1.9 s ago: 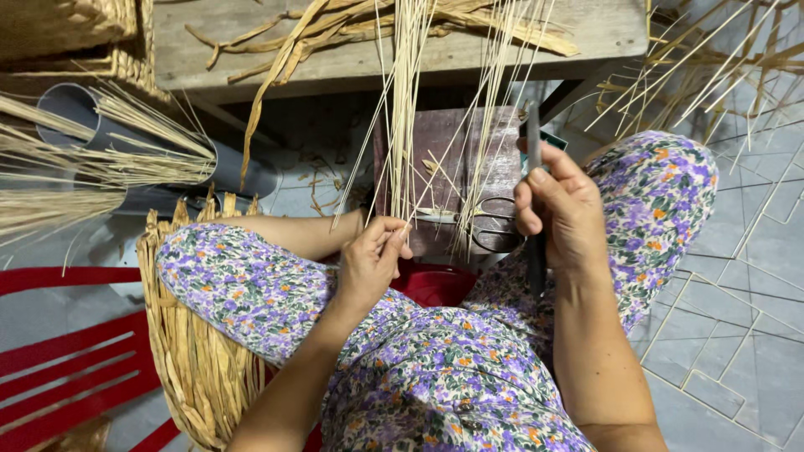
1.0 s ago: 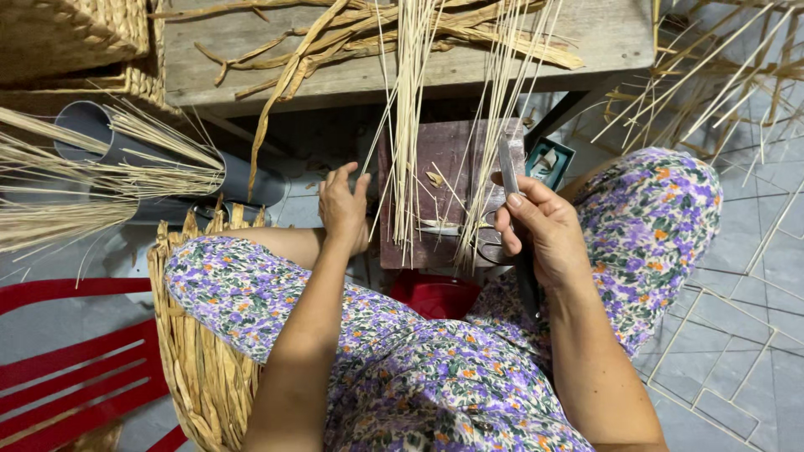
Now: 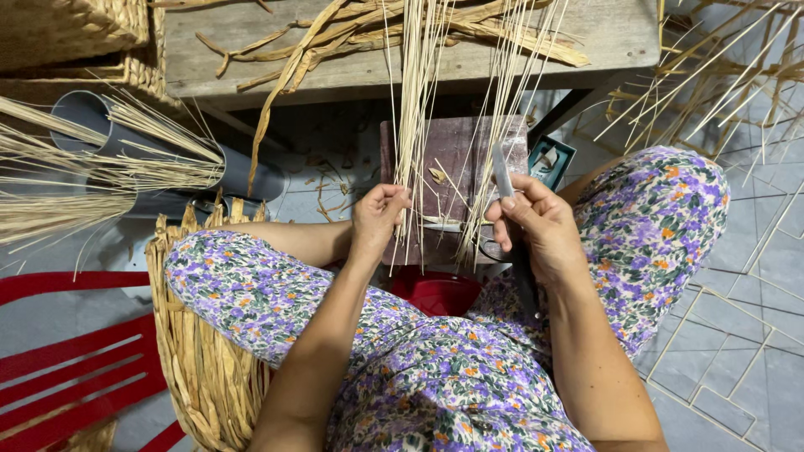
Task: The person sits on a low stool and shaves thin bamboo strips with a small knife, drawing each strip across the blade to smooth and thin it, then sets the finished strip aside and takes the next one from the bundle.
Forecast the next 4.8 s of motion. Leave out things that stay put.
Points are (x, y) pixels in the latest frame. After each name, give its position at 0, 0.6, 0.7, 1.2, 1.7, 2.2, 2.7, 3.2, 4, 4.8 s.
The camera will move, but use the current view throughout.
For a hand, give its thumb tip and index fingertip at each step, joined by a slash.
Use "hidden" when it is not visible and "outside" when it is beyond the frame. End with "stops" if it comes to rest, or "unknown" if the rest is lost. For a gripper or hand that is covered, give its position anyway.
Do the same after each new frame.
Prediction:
small black-handled knife: (514, 231) (482, 244) (472, 246) (469, 223) (468, 242) (464, 258) (468, 263) (470, 264) (482, 257) (551, 220)
thin bamboo strip: (408, 144) (403, 169) (405, 187) (438, 210) (500, 146) (494, 166) (506, 148) (515, 131) (525, 148) (498, 202)
left hand: (407, 190)/(410, 186) (389, 222)/(395, 223) (393, 233)/(400, 232) (381, 303)/(390, 306) (407, 240)/(417, 247) (400, 257)/(410, 263) (414, 255)/(424, 256) (432, 249)/(436, 248) (413, 267)/(417, 268) (385, 270)/(390, 278)
right hand: (507, 199)/(499, 186) (463, 222)/(452, 201) (453, 226)/(439, 200) (451, 199)/(442, 190) (450, 222)/(438, 209) (447, 244)/(435, 214) (453, 243)/(440, 216) (462, 246)/(451, 217) (471, 239)/(457, 211) (550, 191)/(542, 172)

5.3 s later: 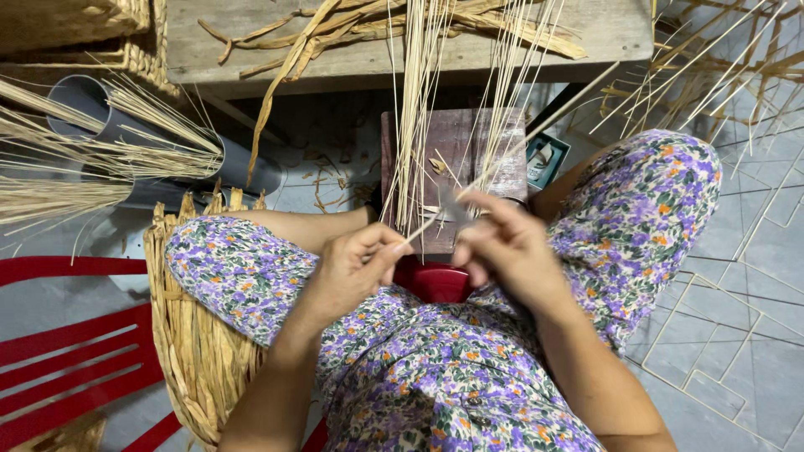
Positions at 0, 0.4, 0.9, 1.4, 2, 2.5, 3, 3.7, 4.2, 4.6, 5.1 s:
small black-handled knife: (482, 251) (495, 240) (521, 232) (561, 214) (616, 207) (631, 198) (519, 227) (468, 195) (544, 174) (584, 164) (510, 190)
thin bamboo strip: (502, 161) (506, 175) (512, 179) (492, 201) (490, 211) (438, 141) (117, 30) (458, 146) (393, 176) (357, 176) (374, 189)
left hand: (401, 248)/(407, 255) (394, 259)/(395, 267) (391, 263)/(391, 271) (369, 269)/(370, 277) (342, 271)/(352, 274) (381, 210)/(389, 209) (146, 45)/(158, 49) (384, 182)/(385, 179) (294, 209)/(297, 206) (262, 206)/(265, 203) (324, 207)/(327, 208)
right hand: (469, 232)/(457, 200) (484, 216)/(471, 198) (514, 200)/(504, 186) (557, 184)/(547, 164) (628, 169)/(624, 148) (658, 164)/(669, 140) (512, 199)/(495, 167) (462, 172)/(452, 146) (545, 144)/(541, 122) (596, 131)/(592, 112) (504, 163)/(500, 125)

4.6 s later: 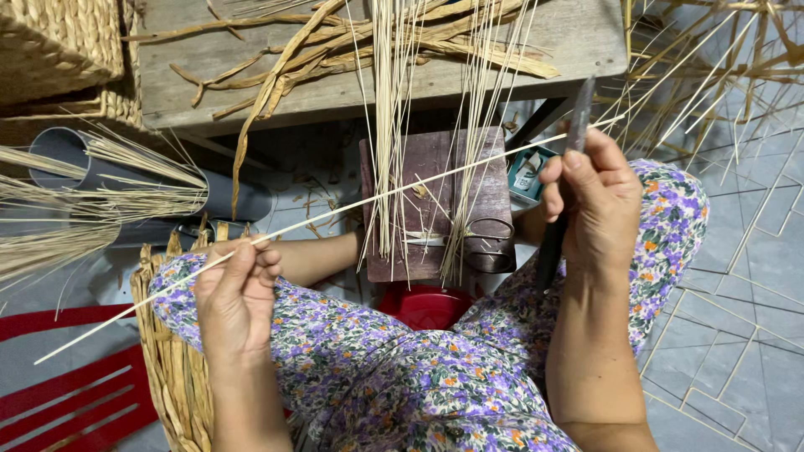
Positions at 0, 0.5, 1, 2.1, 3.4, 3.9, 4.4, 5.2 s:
small black-handled knife: (563, 186) (490, 215) (571, 188) (540, 194) (511, 206) (485, 216) (511, 212) (477, 231)
thin bamboo strip: (333, 212) (356, 218) (379, 177) hidden hidden hidden hidden hidden
thin bamboo strip: hidden hidden hidden (396, 116) (408, 96) (541, 122) (506, 163) (492, 160)
left hand: (243, 246)/(245, 242) (306, 240)/(310, 241) (390, 140)/(401, 123) (409, 122)/(400, 123) (404, 126)/(410, 120) (400, 227)/(404, 226) (377, 244)/(389, 247) (372, 254)/(384, 256)
right hand: (571, 153)/(568, 132) (481, 189)/(476, 150) (586, 156)/(586, 127) (551, 161)/(542, 139) (508, 177)/(499, 153) (476, 192)/(467, 172) (509, 181)/(500, 163) (463, 202)/(452, 189)

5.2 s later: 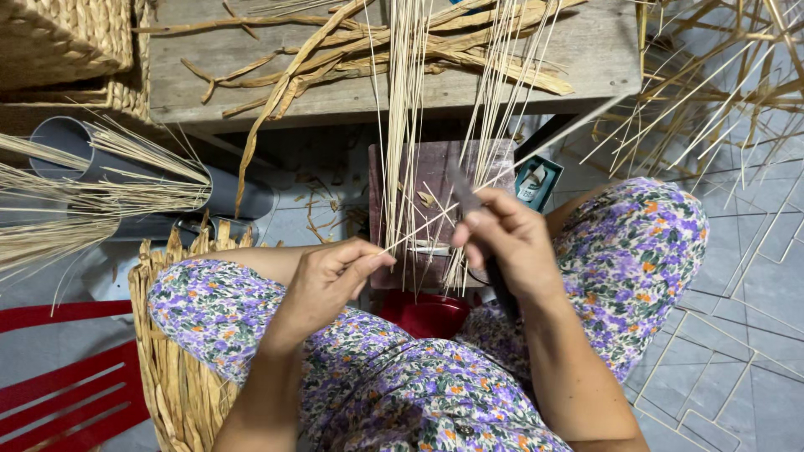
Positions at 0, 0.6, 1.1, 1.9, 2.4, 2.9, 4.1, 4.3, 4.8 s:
small black-handled knife: (484, 244) (488, 257) (556, 215) (534, 221) (473, 250) (532, 227) (545, 213) (485, 253) (538, 221)
thin bamboo strip: (502, 173) (491, 171) (467, 204) (468, 204) (483, 187) (462, 197) (463, 200) (483, 184) (481, 199)
left hand: (376, 260)/(388, 263) (364, 254)/(379, 255) (330, 270)/(345, 271) (333, 270)/(346, 274) (356, 264)/(370, 269) (331, 268)/(344, 272) (330, 266)/(344, 268) (357, 256)/(368, 260) (347, 265)/(360, 271)
right hand: (471, 214)/(460, 200) (470, 229)/(460, 194) (561, 184)/(555, 159) (535, 197)/(528, 170) (463, 228)/(449, 203) (527, 206)/(524, 162) (544, 184)/(541, 155) (473, 230)/(464, 187) (539, 194)/(534, 169)

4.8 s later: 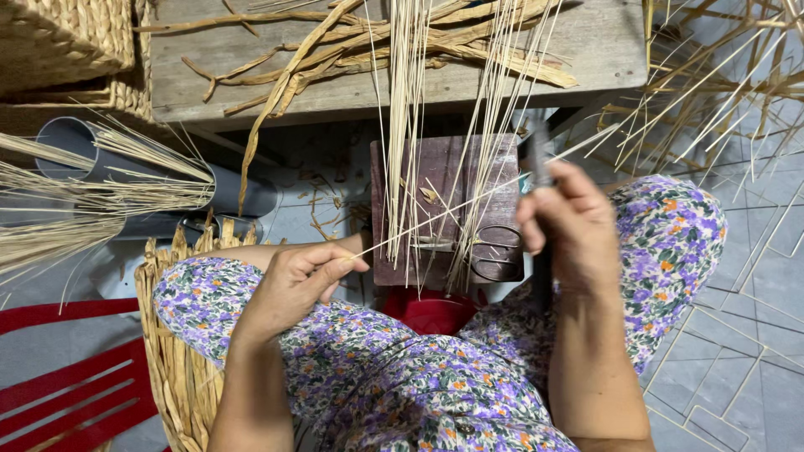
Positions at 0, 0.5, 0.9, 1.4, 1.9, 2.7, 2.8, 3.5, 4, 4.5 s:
small black-handled knife: (541, 216) (523, 219) (468, 251) (472, 241) (494, 226) (485, 241) (477, 247) (495, 232) (452, 266) (439, 279)
thin bamboo strip: (484, 195) (113, 167) (411, 170) (550, 132) (532, 147) (507, 156) (492, 168) (470, 148) (391, 158) (357, 151)
left hand: (350, 262)/(363, 268) (131, 171)/(134, 165) (341, 183)/(340, 170) (402, 248)/(409, 233) (378, 243)/(390, 236) (383, 257)/(390, 229) (409, 237)/(416, 218) (407, 225)/(421, 223) (386, 176)/(400, 174) (346, 141)/(358, 133)
right hand: (543, 189)/(537, 164) (521, 194)/(507, 173) (457, 241)/(441, 194) (461, 218)/(448, 188) (488, 201)/(479, 172) (476, 215)/(463, 180) (462, 223)/(448, 188) (491, 210)/(491, 162) (434, 266)/(409, 232) (424, 279)/(394, 257)

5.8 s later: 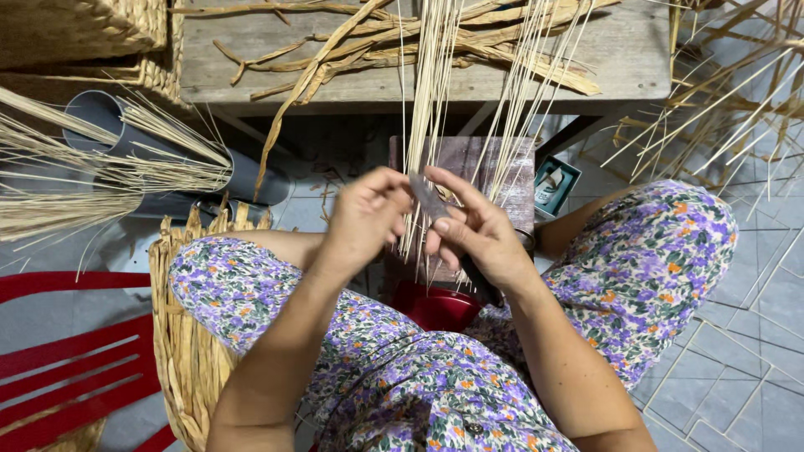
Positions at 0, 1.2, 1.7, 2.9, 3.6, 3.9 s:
small black-handled knife: (455, 239) (492, 242) (630, 201) (603, 206) (583, 203) (547, 214)
thin bamboo strip: (425, 157) (456, 164) (382, 140) hidden hidden hidden
thin bamboo strip: hidden hidden hidden hidden (429, 123) (449, 155)
left hand: (411, 192)/(420, 189) (384, 229)/(393, 233) (341, 216)/(354, 212) (449, 123)/(440, 114) (443, 130)/(434, 135) (449, 162)/(451, 162)
right hand: (441, 223)/(433, 177) (482, 213)/(473, 178) (656, 161)/(669, 133) (623, 176)/(621, 151) (599, 168)/(596, 144) (547, 180)/(544, 151)

